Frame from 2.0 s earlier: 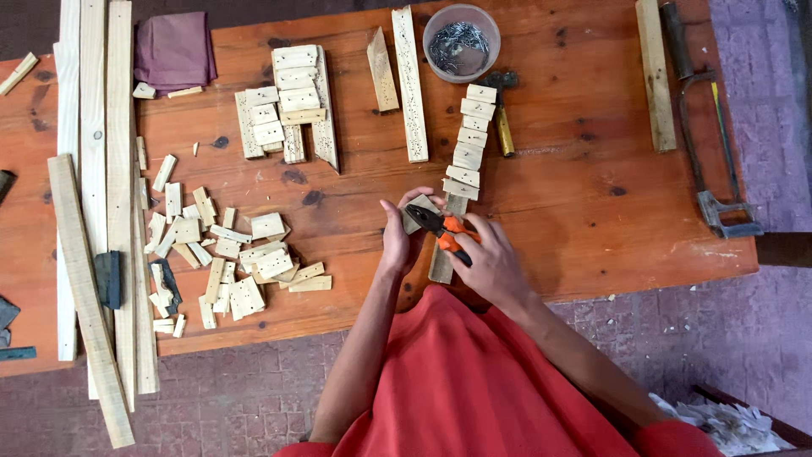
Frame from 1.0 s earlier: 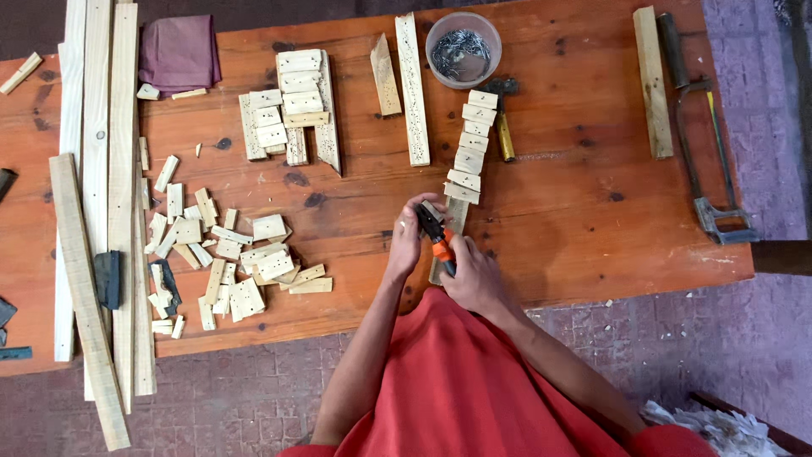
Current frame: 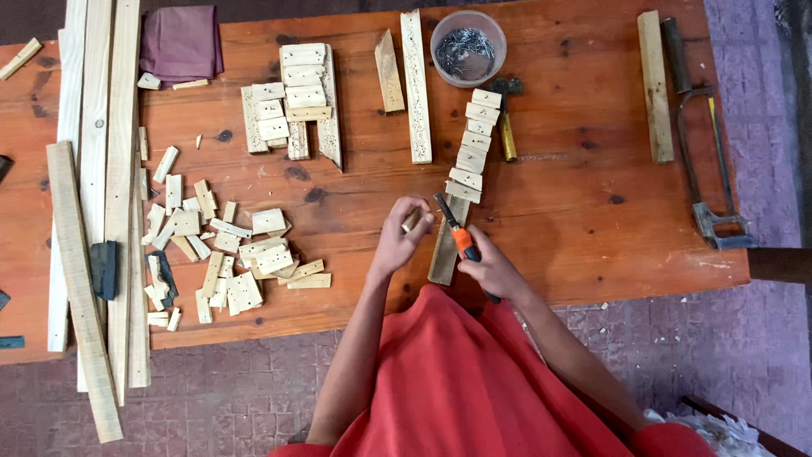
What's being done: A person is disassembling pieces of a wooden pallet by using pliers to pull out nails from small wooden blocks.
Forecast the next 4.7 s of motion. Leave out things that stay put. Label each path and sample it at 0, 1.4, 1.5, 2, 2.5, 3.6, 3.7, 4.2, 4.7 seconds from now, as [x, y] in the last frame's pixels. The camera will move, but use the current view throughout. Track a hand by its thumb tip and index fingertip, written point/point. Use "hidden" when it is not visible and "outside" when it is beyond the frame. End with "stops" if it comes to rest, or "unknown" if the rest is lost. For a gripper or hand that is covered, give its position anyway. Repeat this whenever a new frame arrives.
orange and black pliers: [462, 237] [514, 197] [517, 198] [483, 194] [392, 230] [445, 232] [463, 227] [483, 201] [481, 200]
small wide wooden block: [412, 221] [451, 73] [449, 75] [432, 176] [338, 232] [279, 260] stops
left hand: [433, 216]/[429, 209] [456, 75]/[454, 76] [453, 76]/[447, 74] [431, 168]/[428, 172] [335, 221]/[337, 222] [396, 231]/[398, 226] [422, 237]/[419, 225] [472, 238]/[445, 215] [472, 226]/[449, 192]
right hand: [462, 269]/[463, 253] [508, 215]/[505, 194] [510, 215]/[506, 197] [478, 215]/[478, 199] [388, 247]/[388, 232] [437, 257]/[445, 224] [460, 251]/[467, 220] [489, 226]/[488, 207] [491, 223]/[489, 206]

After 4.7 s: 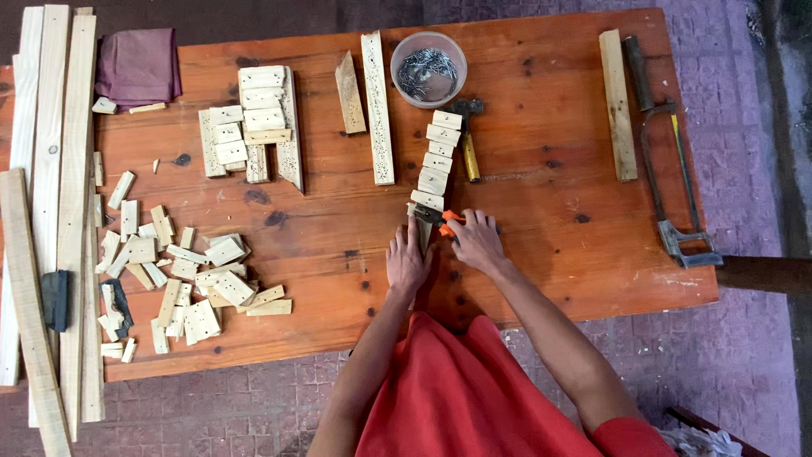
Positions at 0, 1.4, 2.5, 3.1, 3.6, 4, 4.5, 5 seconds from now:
orange and black pliers: [444, 221] [413, 243] [405, 248] [407, 249] [410, 259] [412, 263] [423, 256] [418, 255]
small narrow wooden block: [424, 212] [389, 219] [375, 219] [373, 216] [381, 218] [384, 227] [388, 239] [384, 218]
left hand: [434, 248]/[410, 214] [375, 204]/[399, 229] [353, 204]/[386, 212] [350, 202]/[386, 211] [369, 200]/[393, 224] [376, 204]/[393, 229] [384, 204]/[405, 235] [376, 200]/[406, 204]
right hand: [454, 245]/[451, 227] [414, 269]/[424, 250] [405, 279]/[419, 254] [412, 276]/[426, 249] [410, 287]/[416, 275] [413, 292]/[413, 278] [432, 280]/[439, 253] [415, 284]/[424, 269]

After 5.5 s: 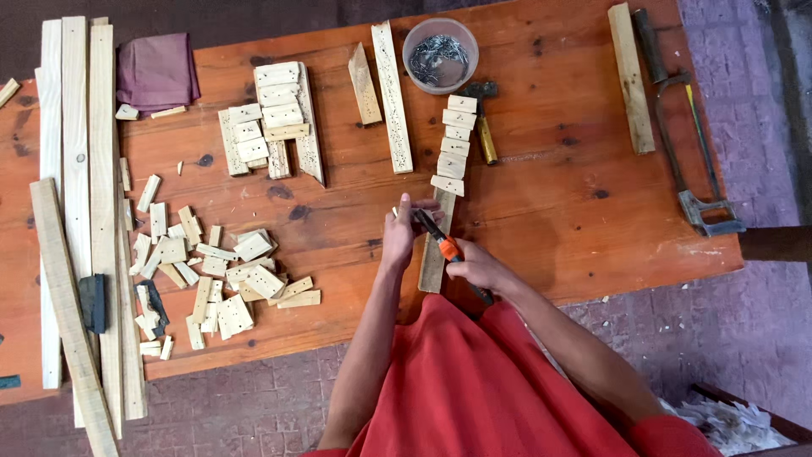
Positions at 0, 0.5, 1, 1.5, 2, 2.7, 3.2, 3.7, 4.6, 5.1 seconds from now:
orange and black pliers: [447, 246] [449, 250] [459, 239] [456, 237] [451, 236] [450, 253] [442, 237] [456, 232] [453, 243] [448, 252]
small narrow wooden block: [411, 212] [411, 215] [410, 212] [419, 237] [425, 207] [413, 221] [408, 204] [420, 215] stops
left hand: [404, 195]/[435, 202] [405, 198]/[435, 206] [392, 187]/[427, 193] [405, 188]/[455, 226] [408, 193]/[422, 176] [413, 201]/[431, 199] [400, 195]/[428, 193] [407, 197]/[435, 205] [413, 197]/[437, 215] [409, 198]/[431, 216]
right hand: [450, 276]/[449, 264] [453, 278]/[450, 265] [460, 270]/[467, 239] [477, 256]/[472, 223] [454, 260]/[466, 231] [450, 279]/[455, 269] [439, 271]/[449, 251] [473, 257]/[476, 223] [461, 269]/[468, 249] [448, 283]/[454, 265]

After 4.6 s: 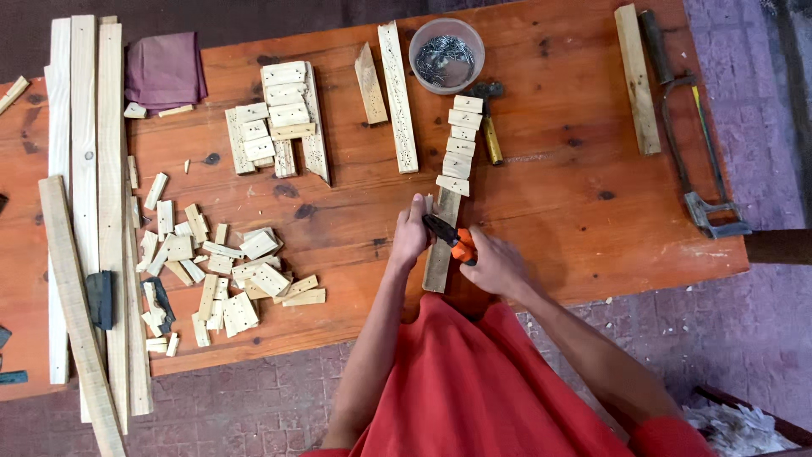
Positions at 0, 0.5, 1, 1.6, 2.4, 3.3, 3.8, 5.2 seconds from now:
orange and black pliers: [457, 242] [452, 251] [456, 248] [460, 245] [454, 261] [459, 254] [467, 253] [465, 262]
small narrow wooden block: [428, 216] [425, 217] [425, 219] [427, 231] [413, 214] [419, 235] [423, 255] [423, 240]
left hand: [417, 196]/[441, 214] [413, 197]/[435, 215] [417, 196]/[438, 216] [426, 212]/[433, 233] [410, 197]/[440, 201] [417, 208]/[424, 245] [438, 220]/[436, 253] [432, 216]/[446, 244]
right hand: [465, 268]/[472, 249] [452, 282]/[457, 264] [462, 276]/[459, 258] [468, 268]/[473, 240] [455, 292]/[455, 277] [469, 275]/[474, 249] [485, 272]/[482, 240] [474, 290]/[476, 264]

